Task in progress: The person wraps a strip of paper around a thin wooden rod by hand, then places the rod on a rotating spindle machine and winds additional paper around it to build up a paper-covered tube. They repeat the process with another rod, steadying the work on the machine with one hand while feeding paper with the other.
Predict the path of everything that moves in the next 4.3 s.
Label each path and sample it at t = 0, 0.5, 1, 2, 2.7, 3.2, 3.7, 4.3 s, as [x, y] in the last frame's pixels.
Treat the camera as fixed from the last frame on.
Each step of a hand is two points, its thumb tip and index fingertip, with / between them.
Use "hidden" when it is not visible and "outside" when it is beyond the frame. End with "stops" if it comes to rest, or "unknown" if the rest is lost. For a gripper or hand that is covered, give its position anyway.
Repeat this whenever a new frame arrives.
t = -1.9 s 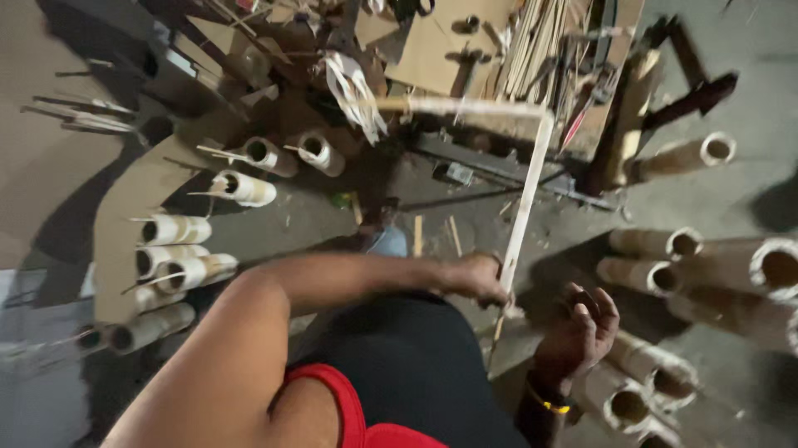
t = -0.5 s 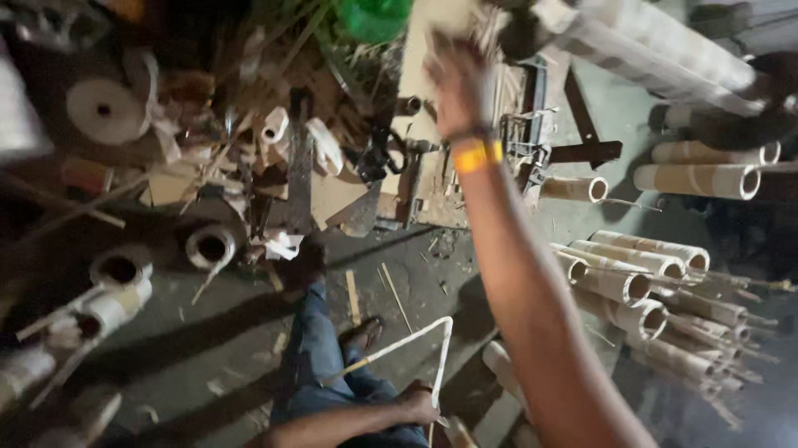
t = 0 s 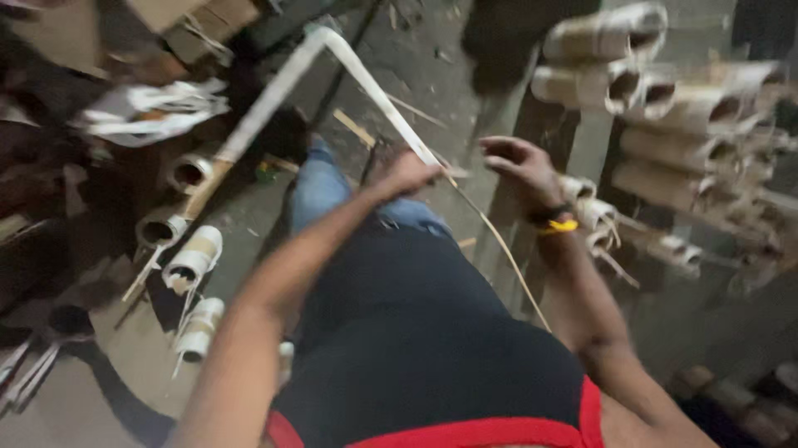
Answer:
bent rod wrapped in white paper: [370, 85] [406, 142] [460, 157] [429, 178] [437, 190] [418, 137] [401, 139] [429, 126]
small piece of brown paper tape: [489, 152] [495, 227] [532, 242] [502, 249] [518, 258] hidden hidden hidden
left hand: [446, 169]/[442, 168] [474, 211]/[474, 208] [504, 222]/[500, 211] [505, 253]/[497, 238] [512, 254]/[501, 238] [510, 213]/[496, 224] [441, 172]/[437, 189] [465, 181]/[469, 175]
right hand: [484, 158]/[480, 141] [490, 228]/[494, 223] [513, 260]/[530, 263] [509, 249]/[489, 248] [537, 260]/[520, 253] [512, 238]/[496, 243] [508, 250]/[492, 251] [529, 247]/[511, 245]

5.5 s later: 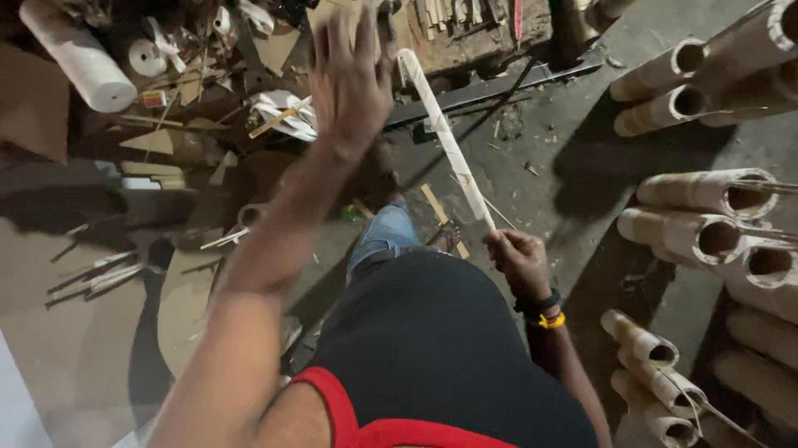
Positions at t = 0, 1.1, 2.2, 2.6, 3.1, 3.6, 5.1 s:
bent rod wrapped in white paper: [433, 109] [434, 59] outside outside outside outside outside
left hand: [392, 54]/[368, 23] [425, 7]/[427, 16] outside outside outside outside outside
right hand: [494, 234]/[484, 242] [494, 223]/[488, 245] outside/[391, 29] [401, 10]/[394, 38] [394, 19]/[383, 53] outside/[425, 16] outside

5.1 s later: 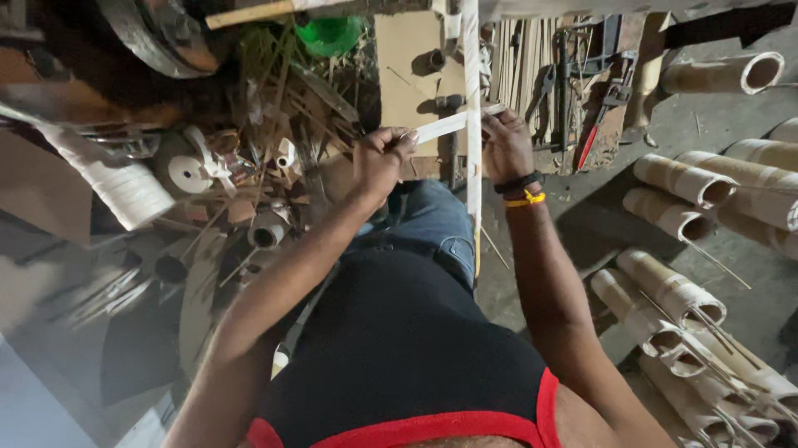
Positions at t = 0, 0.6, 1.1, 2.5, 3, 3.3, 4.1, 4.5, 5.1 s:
bent rod wrapped in white paper: [473, 81] [473, 81] [473, 81] [473, 81] [473, 81] [473, 81] [473, 81] [473, 81] [491, 66]
short strip of white tape: [443, 126] [506, 43] outside outside outside outside outside outside outside
left hand: [412, 139]/[415, 137] [451, 76]/[450, 59] outside outside outside outside outside outside outside
right hand: [481, 114]/[480, 107] [536, 28]/outside outside [302, 5]/outside [354, 43]/[350, 54] outside outside outside outside

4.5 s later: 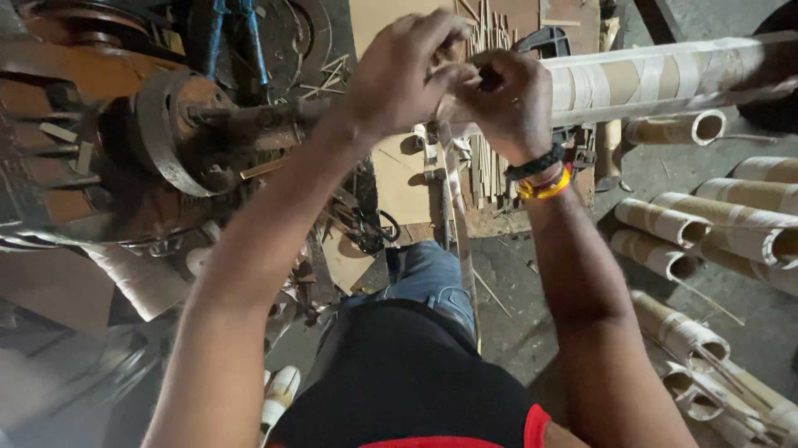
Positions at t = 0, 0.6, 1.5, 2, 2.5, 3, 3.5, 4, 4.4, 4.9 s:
bent rod wrapped in white paper: [453, 177] [455, 171] [459, 180] [450, 187] [444, 180] [445, 185] [443, 186] [438, 197] [443, 178] [447, 187]
metal hammer: [444, 203] [444, 203] [444, 203] [444, 203] [444, 203] [444, 203] [444, 203] [444, 203] [455, 190] [532, 236]
left hand: [461, 78]/[456, 48] [392, 123]/[391, 108] [414, 120]/[406, 112] [391, 127]/[411, 116] [376, 151]/[395, 120] [393, 146]/[406, 115] [400, 134]/[403, 118] [389, 130]/[391, 118] [380, 128]/[402, 108] [392, 134]/[405, 115]
right hand: [457, 82]/[472, 70] [499, 69]/[492, 56] [481, 150]/[485, 135] [447, 146]/[443, 142] [441, 143]/[438, 150] [447, 137]/[444, 148] [463, 150]/[446, 164] [450, 197]/[475, 191] [442, 187]/[455, 183] [522, 259]/[514, 244]

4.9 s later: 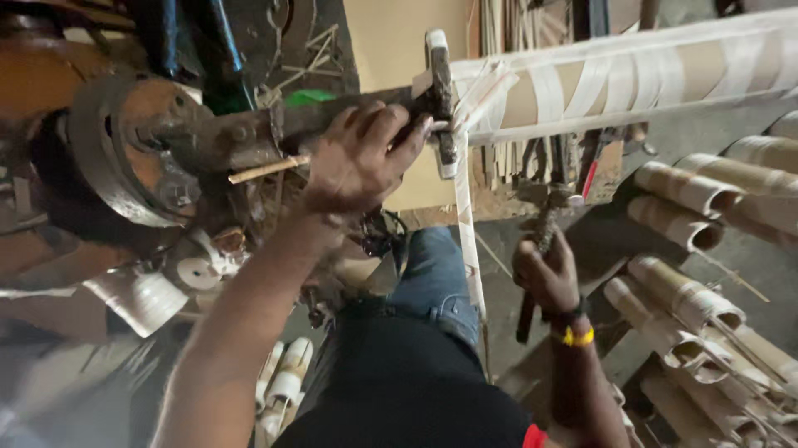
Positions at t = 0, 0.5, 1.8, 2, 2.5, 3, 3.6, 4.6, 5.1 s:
bent rod wrapped in white paper: [463, 189] [461, 197] [452, 197] [452, 202] [450, 204] [440, 205] [446, 171] [417, 168] [405, 169]
metal hammer: [544, 234] [536, 218] [515, 186] [557, 222] [485, 181] hidden hidden hidden hidden
cardboard tube wound with white tape: [617, 80] [617, 80] [617, 80] [617, 80] [617, 80] [617, 80] [637, 76] [542, 101] [500, 100]
left hand: [407, 140]/[421, 123] [412, 151]/[423, 124] [402, 154]/[415, 128] [391, 177]/[406, 138] [380, 177]/[404, 133] [373, 173]/[397, 133] [389, 149]/[397, 123] [368, 134]/[417, 122] [365, 135]/[404, 115]
right hand: [533, 248]/[524, 232] [531, 237]/[509, 203] [521, 214]/[509, 219] [536, 235]/[524, 230] [473, 170]/[488, 172] [437, 156]/[435, 154] [454, 129]/[451, 133] [428, 111]/[438, 144] [412, 150]/[410, 154]

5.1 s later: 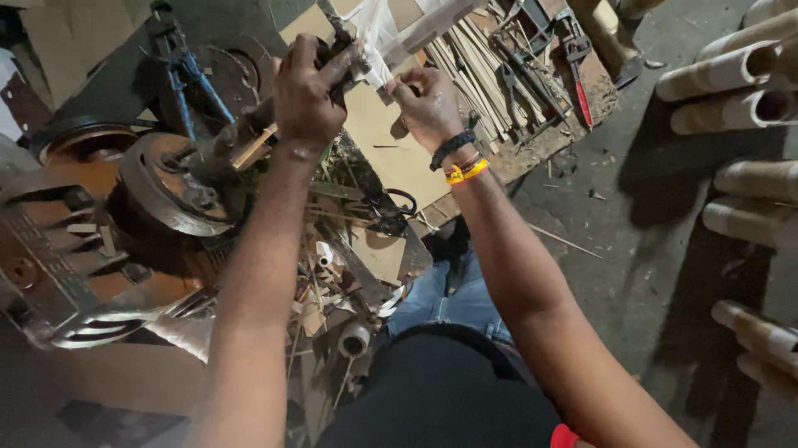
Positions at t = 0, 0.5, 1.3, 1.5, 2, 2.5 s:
bent rod wrapped in white paper: [387, 92] [381, 94] [360, 62] [357, 58] [339, 36] [346, 49]
cardboard tube wound with white tape: [424, 15] [418, 19] [409, 18] [402, 22] [373, 16] [371, 36]
left hand: [349, 74]/[361, 40] [360, 76]/[354, 41] [318, 58]/[322, 46] [320, 51]/[323, 42] [316, 58]/[321, 48] [303, 58]/[317, 37]
right hand: [387, 81]/[390, 89] [387, 87]/[389, 100] [363, 57]/[368, 64] [362, 55]/[367, 67] [343, 29]/[386, 37] [371, 57]/[400, 77]

